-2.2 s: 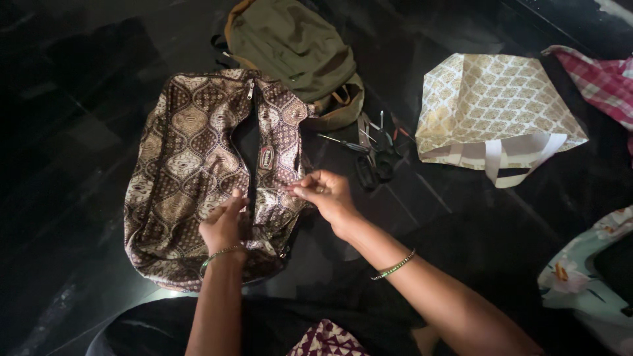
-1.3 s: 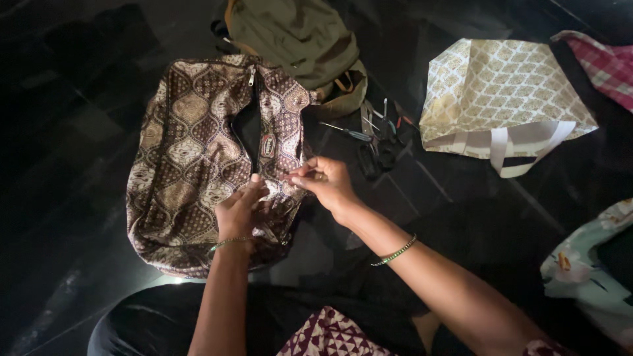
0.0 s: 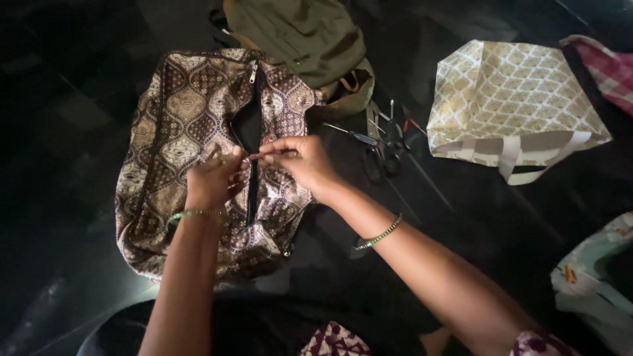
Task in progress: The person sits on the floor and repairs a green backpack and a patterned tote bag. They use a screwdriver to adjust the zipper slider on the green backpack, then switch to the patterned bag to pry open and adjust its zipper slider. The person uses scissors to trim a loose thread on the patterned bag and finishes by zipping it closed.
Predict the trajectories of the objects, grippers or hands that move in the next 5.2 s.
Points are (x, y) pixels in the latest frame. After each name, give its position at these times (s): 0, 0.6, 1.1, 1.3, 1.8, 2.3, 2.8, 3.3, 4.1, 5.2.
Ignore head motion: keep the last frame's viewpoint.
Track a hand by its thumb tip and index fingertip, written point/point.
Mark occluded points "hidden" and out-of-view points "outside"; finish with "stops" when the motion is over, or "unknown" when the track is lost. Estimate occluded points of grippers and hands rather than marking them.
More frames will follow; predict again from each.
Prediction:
left hand: (239, 149)/(244, 159) (233, 156)/(242, 158) (245, 160)/(252, 173) (232, 158)/(239, 164) (246, 164)/(248, 171) (230, 161)/(235, 165) (244, 166)/(247, 174) (235, 166)/(233, 171) (219, 172)/(207, 167) (286, 170)/(287, 161)
right hand: (267, 157)/(261, 146) (271, 155)/(265, 150) (273, 164)/(269, 159) (279, 159)/(274, 152) (272, 162)/(267, 155) (281, 158)/(275, 152) (276, 168)/(269, 159) (283, 158)/(278, 154) (282, 160)/(276, 160) (330, 154)/(321, 146)

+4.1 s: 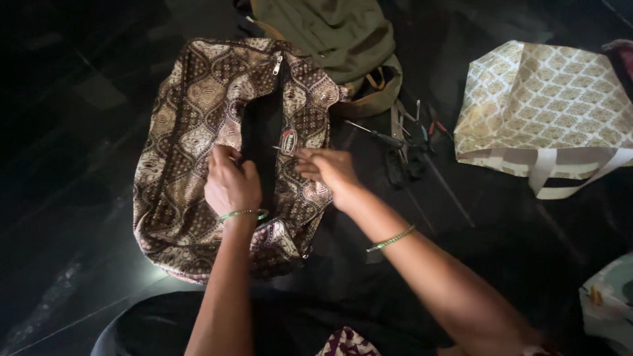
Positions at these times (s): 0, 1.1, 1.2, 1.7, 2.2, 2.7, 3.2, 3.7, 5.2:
brown patterned zip bag: (229, 144) (232, 158) (242, 157) stops
thin-shaft screwdriver with dark handle: (374, 133) (374, 133) (374, 133) (390, 113) (396, 105) (351, 165) (342, 180) (326, 195) (343, 186)
left hand: (242, 163)/(231, 157) (311, 165)/(314, 156) (336, 165)/(337, 144) (379, 170)/(378, 158) (347, 160)/(344, 157) (283, 168)/(288, 174) (252, 169)/(253, 169) (288, 179)/(290, 186) (267, 169)/(271, 175)
right hand: (307, 154)/(300, 153) (356, 151)/(347, 141) (367, 152)/(361, 145) (371, 140)/(377, 129) (368, 122)/(367, 116) (325, 170)/(320, 157) (327, 176)/(320, 162) (318, 180)/(312, 171) (333, 170)/(327, 168)

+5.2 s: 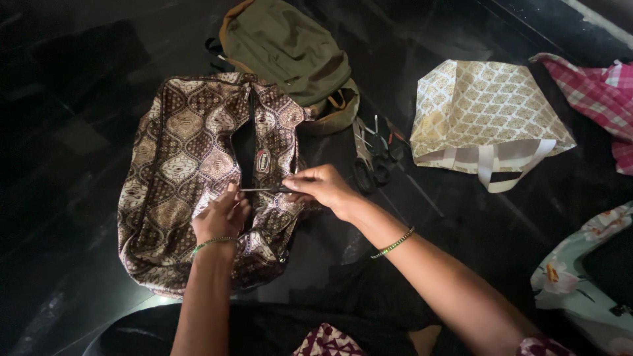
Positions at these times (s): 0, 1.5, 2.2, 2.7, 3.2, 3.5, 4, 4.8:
brown patterned zip bag: (211, 181) (211, 181) (211, 181) (211, 181) (211, 181) (211, 181) (209, 172) (204, 168)
thin-shaft screwdriver with dark handle: (276, 189) (268, 191) (279, 183) (266, 194) (278, 193) (296, 179) (280, 160) hidden
left hand: (231, 187)/(235, 192) (249, 191)/(256, 202) (229, 194)/(234, 194) (256, 196)/(257, 198) (245, 198)/(250, 201) (229, 194)/(228, 193) (247, 198)/(250, 191) (236, 180)/(212, 172)
right hand: (290, 184)/(286, 183) (278, 197)/(274, 186) (294, 182)/(290, 177) (279, 197)/(274, 187) (289, 193)/(286, 186) (307, 179)/(304, 173) (300, 163)/(293, 158) (232, 168)/(226, 168)

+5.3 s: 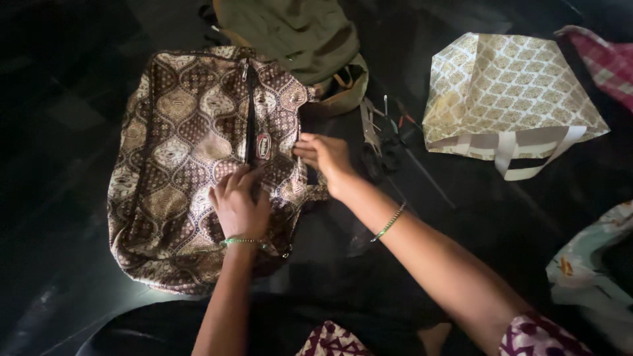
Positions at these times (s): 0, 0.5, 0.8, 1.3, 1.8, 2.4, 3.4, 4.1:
wide flathead screwdriver with black handle: (387, 118) (387, 118) (381, 114) (339, 119) (292, 176) (289, 178) (279, 174) (307, 159)
left hand: (260, 190)/(259, 173) (327, 162)/(326, 138) (360, 168)/(361, 143) (330, 169)/(317, 152) (264, 165)/(268, 177) (274, 173)/(275, 181) (268, 177)/(272, 184) (228, 171)/(241, 176)
right hand: (308, 137)/(301, 138) (370, 129)/(369, 124) (377, 134)/(385, 118) (353, 129)/(351, 124) (308, 179)/(299, 173) (294, 176)/(290, 177) (297, 179)/(292, 169) (324, 167)/(318, 156)

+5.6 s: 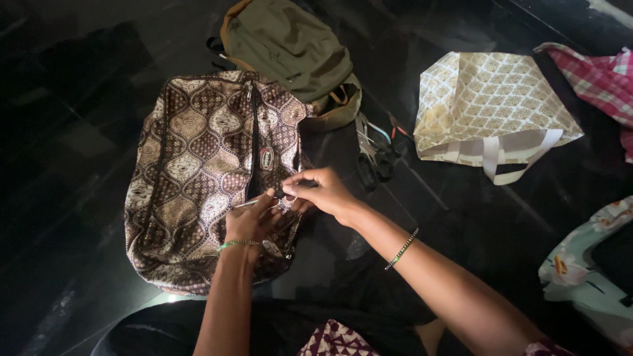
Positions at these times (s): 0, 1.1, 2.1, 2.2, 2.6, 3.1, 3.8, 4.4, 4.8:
wide flathead screwdriver with black handle: (274, 195) (274, 189) (274, 192) (276, 193) (295, 179) (278, 191) (294, 178) (273, 190) (287, 183)
left hand: (269, 191)/(271, 197) (265, 188)/(268, 192) (266, 191)/(269, 196) (267, 191)/(270, 197) (241, 192)/(244, 191) (268, 189)/(270, 192) (239, 188)/(242, 190) (268, 188)/(270, 194) (250, 189)/(254, 191)
right hand: (288, 191)/(284, 186) (289, 179)/(289, 181) (286, 188)/(282, 182) (286, 189)/(283, 186) (307, 174)/(304, 173) (289, 187)/(287, 183) (306, 169)/(304, 172) (284, 186)/(286, 188) (295, 184)/(292, 178)

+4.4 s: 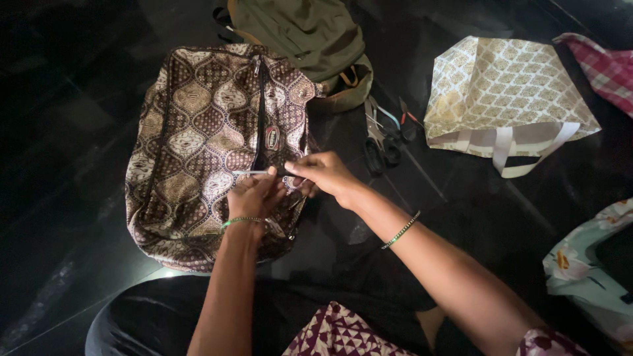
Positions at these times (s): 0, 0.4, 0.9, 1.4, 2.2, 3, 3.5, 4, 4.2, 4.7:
wide flathead screwdriver with black handle: (278, 172) (293, 165) (284, 168) (291, 153) (285, 157) hidden hidden hidden hidden hidden
short flathead screwdriver with dark handle: (385, 128) (385, 128) (385, 128) (385, 128) (385, 128) (385, 128) (385, 128) (378, 115) (381, 114) (320, 131)
left hand: (273, 170)/(274, 175) (254, 169)/(258, 172) (254, 167)/(262, 173) (229, 169)/(224, 168) (211, 163)/(206, 156) (240, 166)/(238, 155) (328, 153)/(325, 135) (353, 141)/(348, 127) (346, 141)/(343, 128) (293, 142)/(297, 148)
right hand: (290, 168)/(292, 171) (301, 166)/(298, 161) (295, 168)/(293, 159) (306, 150)/(303, 155) (301, 157)/(291, 159) (285, 145)/(276, 143) (335, 141)/(331, 141) (375, 125)/(374, 113) (380, 121)/(376, 115) (300, 157)/(297, 145)

